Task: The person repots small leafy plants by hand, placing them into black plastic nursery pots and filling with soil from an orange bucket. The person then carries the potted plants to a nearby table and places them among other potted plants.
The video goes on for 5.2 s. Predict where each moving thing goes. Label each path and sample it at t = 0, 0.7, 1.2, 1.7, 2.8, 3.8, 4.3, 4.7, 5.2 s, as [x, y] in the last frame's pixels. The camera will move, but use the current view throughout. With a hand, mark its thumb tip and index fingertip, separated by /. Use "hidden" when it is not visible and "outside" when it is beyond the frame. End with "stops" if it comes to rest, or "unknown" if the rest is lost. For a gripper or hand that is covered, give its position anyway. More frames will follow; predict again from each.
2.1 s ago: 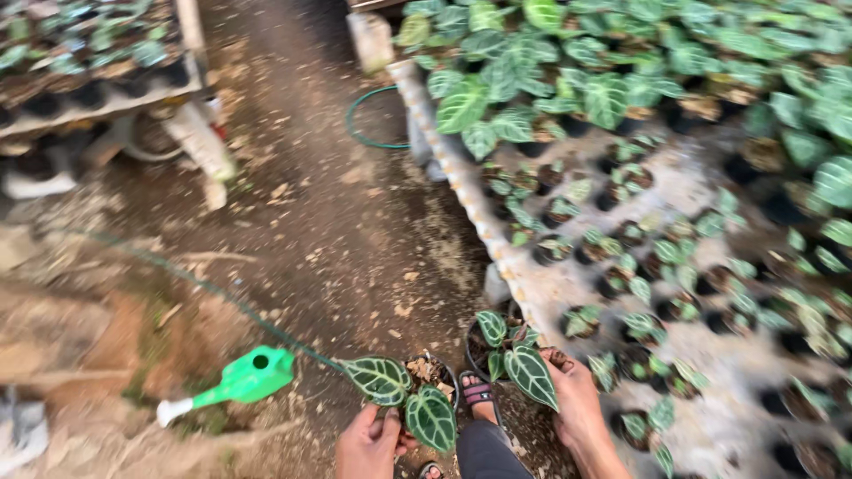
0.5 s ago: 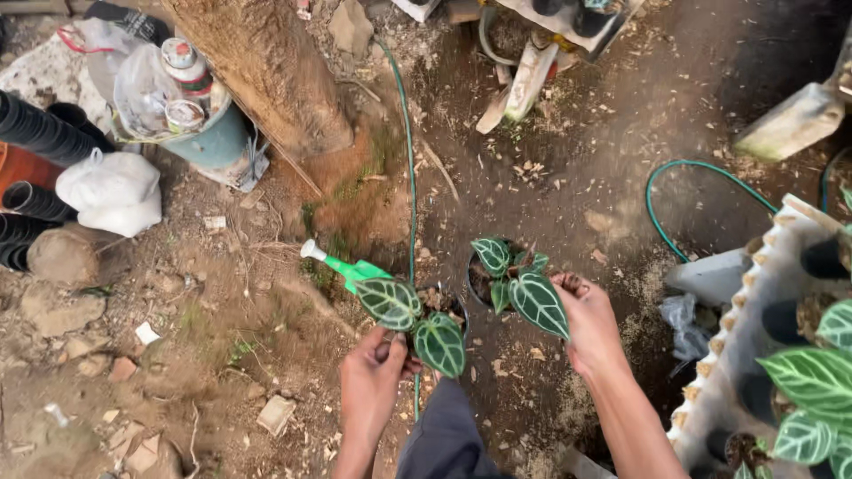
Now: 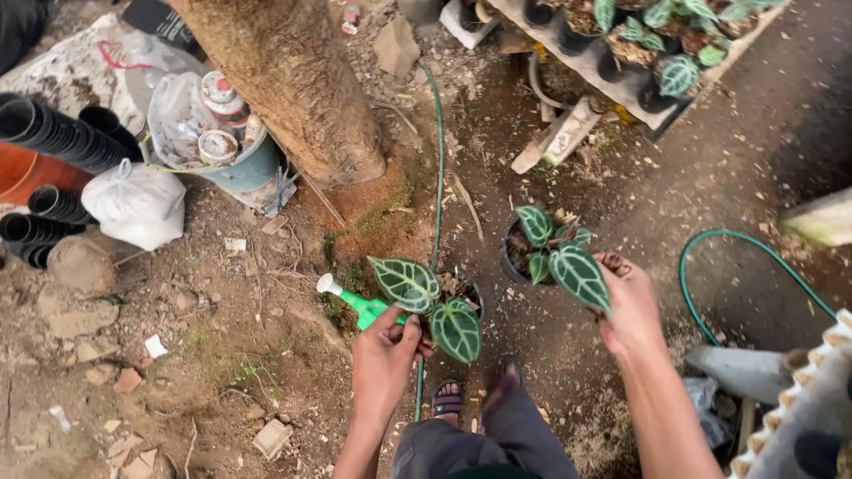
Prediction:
potted plant with two large veined leaves: [442, 302] [432, 101] [398, 0] outside outside outside outside outside outside
potted plant with several veined leaves: [543, 251] [456, 39] outside outside outside outside outside outside outside
left hand: [417, 321]/[423, 311] [421, 133]/[421, 128] [397, 32]/[394, 32] outside outside outside/[1, 13] outside outside outside
right hand: [590, 259]/[586, 261] [489, 57]/[486, 60] outside outside outside outside outside outside outside

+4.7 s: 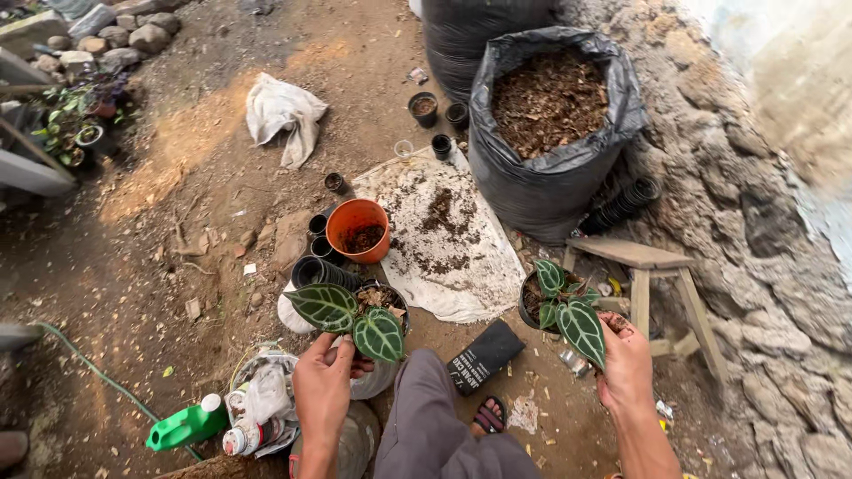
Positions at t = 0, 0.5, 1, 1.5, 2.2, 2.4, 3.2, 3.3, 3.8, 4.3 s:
potted plant with two large veined leaves: [365, 314] [350, 305] [362, 252] [383, 235] [395, 97] [395, 94] [353, 28] stops
potted plant with several veined leaves: [554, 301] [496, 270] [483, 243] [456, 203] [427, 78] [426, 77] [368, 6] stops
empty black plastic nursery pot: [309, 273] [309, 273] [309, 273] [309, 273] [309, 273] [309, 273] [309, 273] [309, 273] [309, 273] [201, 153]
left hand: [348, 340]/[357, 336] [338, 335]/[347, 335] [347, 281]/[354, 284] [374, 260]/[376, 260] [390, 113]/[390, 116] [390, 106]/[388, 107] [375, 61]/[384, 61] [361, 50]/[366, 52] [236, 37]/[231, 38] [185, 103]/[173, 105]
right hand: [594, 316]/[588, 314] [546, 299]/[543, 300] [530, 274]/[526, 275] [493, 231]/[488, 233] [450, 101]/[449, 104] [447, 101]/[446, 104] [395, 36]/[393, 43] [379, 34]/[382, 41] [340, 4]/[346, 8] outside/[336, 4]

